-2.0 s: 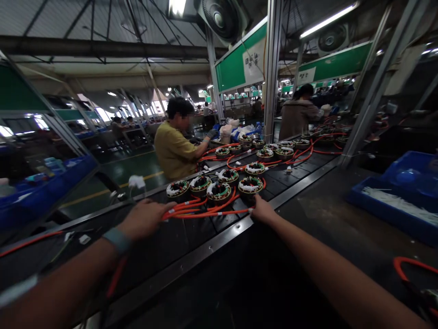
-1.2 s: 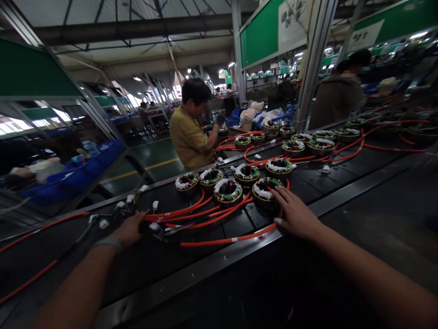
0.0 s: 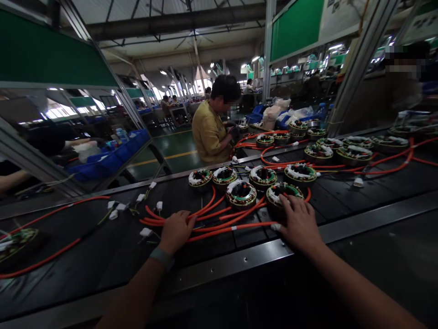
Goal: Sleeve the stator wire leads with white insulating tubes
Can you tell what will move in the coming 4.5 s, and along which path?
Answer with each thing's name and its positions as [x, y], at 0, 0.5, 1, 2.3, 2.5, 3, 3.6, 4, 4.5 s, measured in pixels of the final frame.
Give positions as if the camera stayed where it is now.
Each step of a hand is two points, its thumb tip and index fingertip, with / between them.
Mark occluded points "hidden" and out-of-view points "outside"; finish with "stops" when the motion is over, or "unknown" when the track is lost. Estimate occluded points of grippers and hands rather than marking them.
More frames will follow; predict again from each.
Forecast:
bundle of orange cables: [204, 218] [175, 219] [175, 219] hidden hidden hidden hidden hidden hidden
stator ring with white sleeves: [283, 196] [292, 194] [281, 194] [300, 194] [300, 194] [300, 194] hidden hidden hidden
left hand: [194, 216]/[190, 213] [287, 207]/[295, 195] [259, 226]/[270, 223] [346, 290]/[400, 321] unknown
right hand: [277, 220]/[279, 196] [293, 235]/[285, 199] [292, 211]/[282, 199] outside unknown

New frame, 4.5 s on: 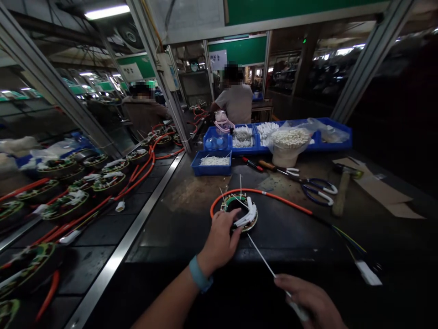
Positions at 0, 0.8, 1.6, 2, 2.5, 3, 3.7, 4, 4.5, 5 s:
white zip tie: [261, 255] [249, 229] [247, 223] [246, 220] [239, 199] [242, 206] stops
white zip tie: hidden hidden hidden hidden hidden hidden [300, 139] [266, 197] [263, 253] [265, 255]
left hand: [239, 228]/[243, 211] [239, 225]/[246, 218] [239, 227]/[249, 222] [239, 225]/[247, 215] [245, 232]/[242, 227] [246, 235]/[244, 225] [244, 226]/[243, 226] [244, 228]/[247, 211] [243, 229]/[248, 223] [245, 229]/[248, 224]
right hand: [297, 309]/[289, 300] [248, 235]/[250, 231] [247, 231]/[252, 229] [247, 237]/[251, 241] [244, 221]/[245, 223] [252, 192]/[250, 193] [302, 135]/[302, 133] [285, 217]/[276, 208] [294, 308]/[287, 295] [306, 310]/[296, 303]

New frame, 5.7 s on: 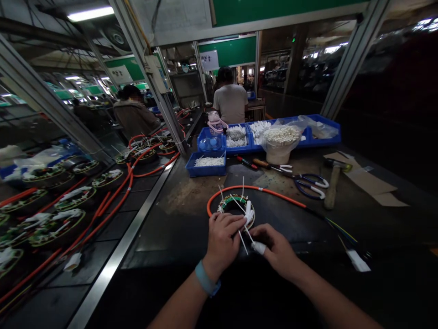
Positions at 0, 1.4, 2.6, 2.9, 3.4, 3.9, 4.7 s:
stator ring with orange cable: [236, 213] [233, 214] [233, 218] [232, 219] stops
white zip tie: [246, 238] [241, 235] [232, 215] stops
blue-handled scissors: [308, 185] [308, 185] [299, 188] [305, 201] [270, 228] [268, 221] [252, 206]
bunch of white zip tie offcuts: hidden hidden hidden hidden hidden [245, 198] [216, 196]
left hand: [240, 228]/[250, 221] [240, 225]/[241, 230] [237, 237]/[236, 230] [232, 237]/[233, 229] [237, 217]/[238, 216] [250, 205]/[252, 195] [221, 197]/[224, 197]
right hand: [254, 246]/[252, 239] [238, 214]/[241, 217] [311, 193]/[299, 176] [295, 206]/[285, 195] [273, 220]/[267, 222] [278, 218]/[267, 213] [261, 202]/[253, 202]

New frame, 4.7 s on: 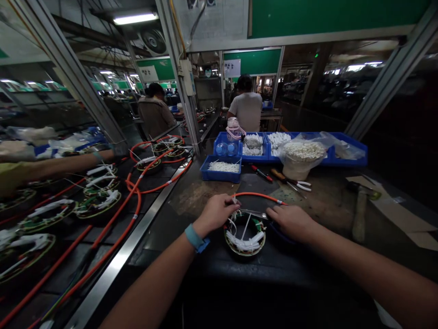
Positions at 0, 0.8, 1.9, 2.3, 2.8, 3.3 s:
stator ring with orange cable: [245, 233] [245, 233] [245, 233] [245, 233] [246, 237] [242, 245]
blue-handled scissors: [270, 222] [288, 241] [302, 227] [310, 196] [306, 201] [306, 201]
bunch of white zip tie offcuts: [233, 205] [224, 230] [210, 203] [213, 165] hidden hidden
left hand: [238, 207]/[241, 207] [232, 228]/[234, 207] [215, 193]/[218, 201] [219, 168]/[216, 161] [256, 254]/[253, 248] [291, 286]/[296, 272]
right hand: [278, 218]/[269, 216] [297, 235]/[281, 230] [302, 225]/[294, 214] [301, 207]/[296, 203] [317, 205]/[316, 204] [335, 154]/[328, 149]

